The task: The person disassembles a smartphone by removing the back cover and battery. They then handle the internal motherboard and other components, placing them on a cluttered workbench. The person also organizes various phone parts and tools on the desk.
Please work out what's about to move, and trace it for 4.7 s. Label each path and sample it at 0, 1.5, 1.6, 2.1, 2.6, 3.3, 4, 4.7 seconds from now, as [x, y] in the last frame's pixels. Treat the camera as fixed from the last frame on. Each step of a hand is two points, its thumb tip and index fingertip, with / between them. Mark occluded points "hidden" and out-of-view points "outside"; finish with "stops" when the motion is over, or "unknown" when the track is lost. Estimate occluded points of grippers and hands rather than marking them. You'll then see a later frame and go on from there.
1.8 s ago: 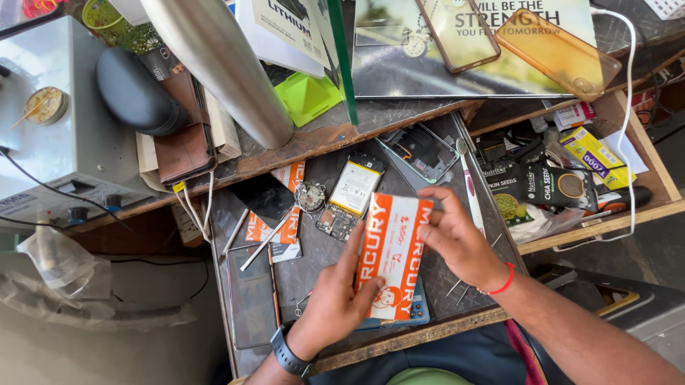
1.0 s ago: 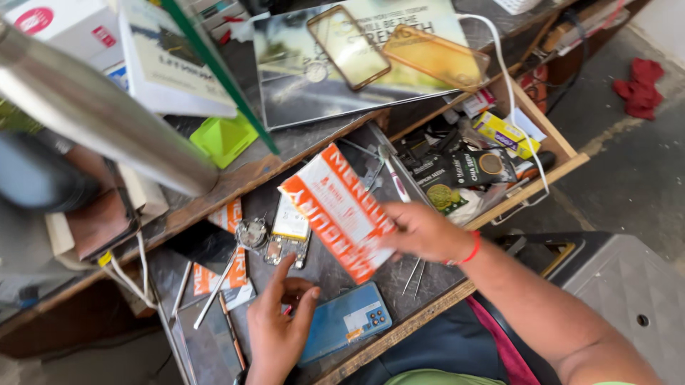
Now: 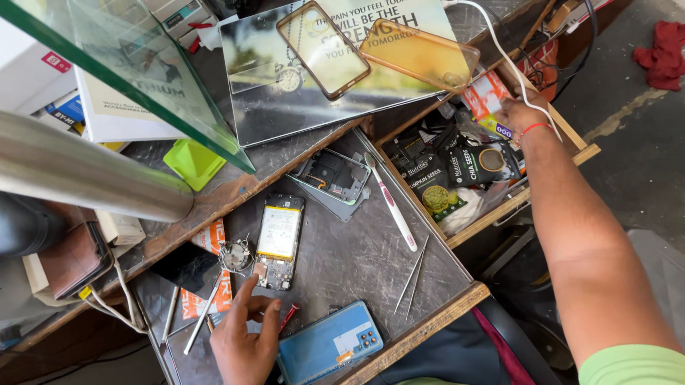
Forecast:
orange and white Mercury packet: [487, 98] [446, 117] stops
black phone chassis: [278, 242] [278, 242] [278, 242] [286, 256] [292, 262] [285, 292] [291, 303] [288, 303]
white phone battery with yellow edges: [278, 232] [278, 232] [278, 232] [289, 249] [297, 256] [295, 303] [298, 316] [295, 315]
phone motherboard: [273, 273] [273, 273] [273, 273] [280, 278] [282, 279] [257, 265] [273, 272] [268, 272]
left hand: [275, 301]/[254, 276] [241, 311]/[240, 297] [235, 312]/[235, 297] [230, 313]/[219, 303] [233, 312]/[223, 302] [257, 316]/[265, 299] [267, 321]/[271, 312] [259, 321]/[266, 308]
right hand: [499, 97]/[510, 85] [351, 206]/[340, 197] [316, 245]/[297, 233] [300, 264]/[250, 247] [305, 279]/[271, 253] [273, 298]/[259, 284] [276, 293]/[262, 296] [279, 293]/[263, 293]

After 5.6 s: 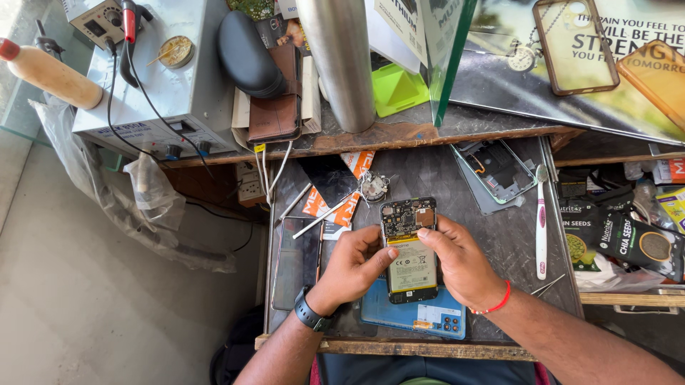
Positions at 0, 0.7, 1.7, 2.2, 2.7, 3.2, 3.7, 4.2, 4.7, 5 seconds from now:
black phone chassis: [411, 250] [404, 240] [398, 258] [397, 251] [400, 246] [399, 252] [406, 231] stops
white phone battery with yellow edges: [412, 265] [405, 253] [399, 269] [401, 263] [403, 259] [403, 262] [409, 243] stops
phone motherboard: [409, 217] [400, 202] [379, 222] [382, 215] [386, 211] [383, 218] [391, 195] [390, 195] [389, 201] [391, 194]
left hand: [396, 252]/[396, 249] [383, 236]/[383, 210] [385, 245]/[384, 240] [384, 244]/[382, 233] [381, 237]/[379, 228] [380, 243]/[376, 238] [391, 244]/[380, 219] [403, 259]/[382, 237] [400, 254]/[380, 221] [407, 264]/[383, 241]
right hand: [422, 232]/[405, 230] [407, 248]/[396, 218] [401, 279]/[393, 235] [401, 272]/[389, 231] [406, 268]/[396, 214] [407, 271]/[394, 232] [434, 218]/[389, 227] [436, 215]/[392, 237] [435, 221]/[391, 235] [437, 215]/[394, 233]

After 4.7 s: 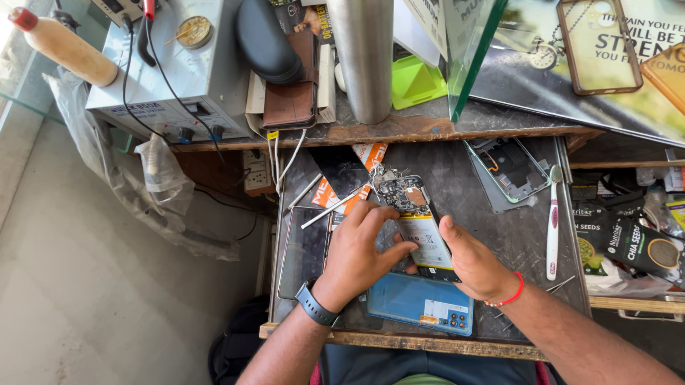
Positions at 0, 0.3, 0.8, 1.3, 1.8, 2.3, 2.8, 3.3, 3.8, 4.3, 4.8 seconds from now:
black phone chassis: [422, 228] [422, 223] [421, 229] [421, 223] [417, 214] [417, 220] [427, 222] [436, 229] [436, 229] [444, 219] [445, 220]
white phone battery with yellow edges: [426, 241] [426, 236] [425, 241] [425, 236] [410, 237] [402, 238] [389, 243] [391, 250] [386, 244] [370, 230] [383, 235]
phone motherboard: [406, 195] [408, 188] [402, 196] [404, 188] [400, 193] [406, 196] [420, 182] [430, 190] [430, 191] [442, 180] [444, 181]
left hand: [413, 248]/[395, 215] [420, 259]/[397, 235] [416, 253]/[403, 213] [423, 261]/[402, 238] [417, 241]/[408, 211] [415, 238]/[398, 199] [389, 232]/[385, 194] [391, 241]/[386, 193] [385, 233]/[382, 191] [368, 216]/[358, 181] [384, 228]/[377, 183]
right hand: [451, 217]/[403, 230] [452, 212]/[407, 228] [444, 220]/[403, 227] [449, 214]/[409, 232] [429, 227]/[417, 192] [429, 229]/[418, 199] [453, 207]/[412, 212] [451, 203]/[429, 205] [454, 202]/[435, 202] [465, 194]/[446, 185] [467, 195]/[448, 181]

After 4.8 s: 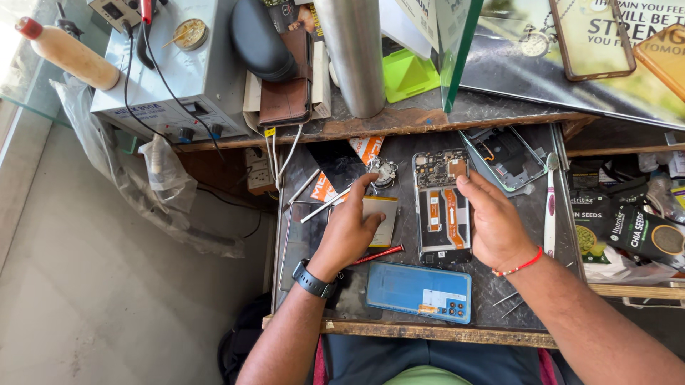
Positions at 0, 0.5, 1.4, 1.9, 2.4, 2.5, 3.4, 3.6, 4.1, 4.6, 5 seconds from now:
black phone chassis: [442, 207] [442, 208] [442, 200] [438, 202] [448, 220] [440, 229] [431, 246] [434, 243] [433, 249] [432, 251] [435, 243]
phone display panel with flex cable: hidden hidden hidden hidden [440, 221] [435, 229] [422, 246] [424, 243] [423, 250] [420, 251] [415, 237]
left hand: [383, 217]/[374, 173] [390, 227]/[382, 187] [412, 247]/[415, 244] [420, 234]/[416, 207] [437, 260]/[434, 217] [421, 239]/[414, 206] [411, 239]/[387, 210] [420, 246]/[395, 213] [417, 245]/[390, 211] [419, 251]/[382, 220] [416, 251]/[383, 217]
right hand: [463, 181]/[445, 168] [463, 182]/[447, 170] [467, 180]/[450, 169] [463, 189]/[466, 151] [447, 208]/[440, 160] [447, 217]/[426, 171] [445, 242]/[402, 213] [444, 238]/[402, 216] [439, 243]/[398, 214] [442, 240]/[397, 222] [426, 241]/[402, 200]

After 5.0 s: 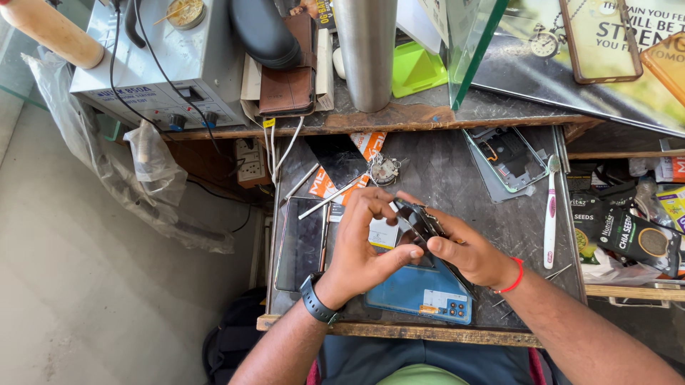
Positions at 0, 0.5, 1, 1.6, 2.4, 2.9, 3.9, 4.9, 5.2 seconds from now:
black phone chassis: [440, 246] [433, 230] [436, 229] [458, 217] [464, 214] [455, 220] [562, 239] [535, 194] [448, 193]
phone display panel with flex cable: [420, 240] [408, 224] [406, 233] [385, 225] [352, 222] [375, 238] [495, 133] [515, 43] [515, 43]
phone motherboard: hidden [429, 217] hidden hidden hidden hidden hidden [537, 200] [447, 193]
left hand: [421, 254]/[388, 219] [410, 237]/[388, 184] [406, 236]/[373, 179] [367, 210]/[348, 171] [323, 178]/[355, 165] [362, 200]/[390, 193] [502, 118]/[498, 63] [468, 116]/[485, 117] [426, 196]/[432, 193]
right hand: [433, 244]/[404, 200] [414, 250]/[421, 177] [430, 248]/[431, 174] [463, 229]/[461, 154] [472, 213]/[468, 148] [461, 205]/[458, 148] [579, 299]/[542, 176] [508, 224]/[557, 145] [428, 216]/[464, 147]

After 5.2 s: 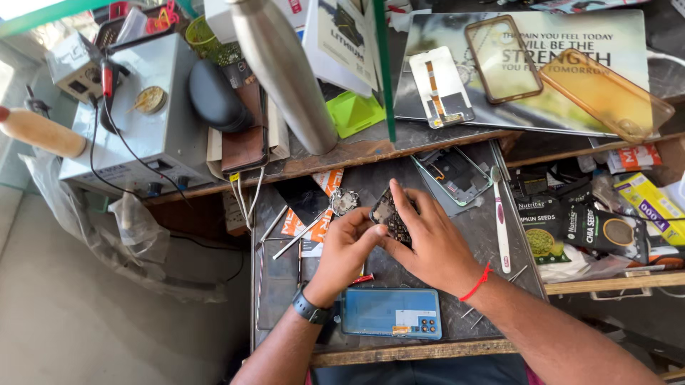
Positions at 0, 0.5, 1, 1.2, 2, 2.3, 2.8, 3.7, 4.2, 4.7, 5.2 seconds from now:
black phone chassis: [394, 219] [390, 237] [385, 220] [385, 209] [372, 230] [373, 237] [393, 206] [395, 206] [390, 206] [384, 225] [385, 239]
phone motherboard: [393, 219] [379, 222] [376, 204] [367, 199] [360, 197] [356, 206] [382, 175] [382, 171] [377, 172] [370, 193] [372, 206]
left hand: [378, 224]/[384, 221] [357, 211]/[365, 215] [367, 225]/[349, 200] [370, 228]/[345, 193] [341, 207]/[335, 192] [340, 212]/[335, 194] [234, 219]/[228, 208] [272, 323]/[276, 304] [239, 304]/[240, 292] [353, 202]/[351, 179] [355, 217]/[353, 193]
right hand: [378, 242]/[395, 178] [399, 230]/[409, 169] [394, 222]/[397, 178] [395, 217]/[399, 162] [387, 231]/[381, 183] [385, 236]/[378, 189] [403, 210]/[399, 160] [406, 207]/[401, 155] [401, 209]/[397, 157] [395, 227]/[392, 178] [404, 224]/[396, 193]

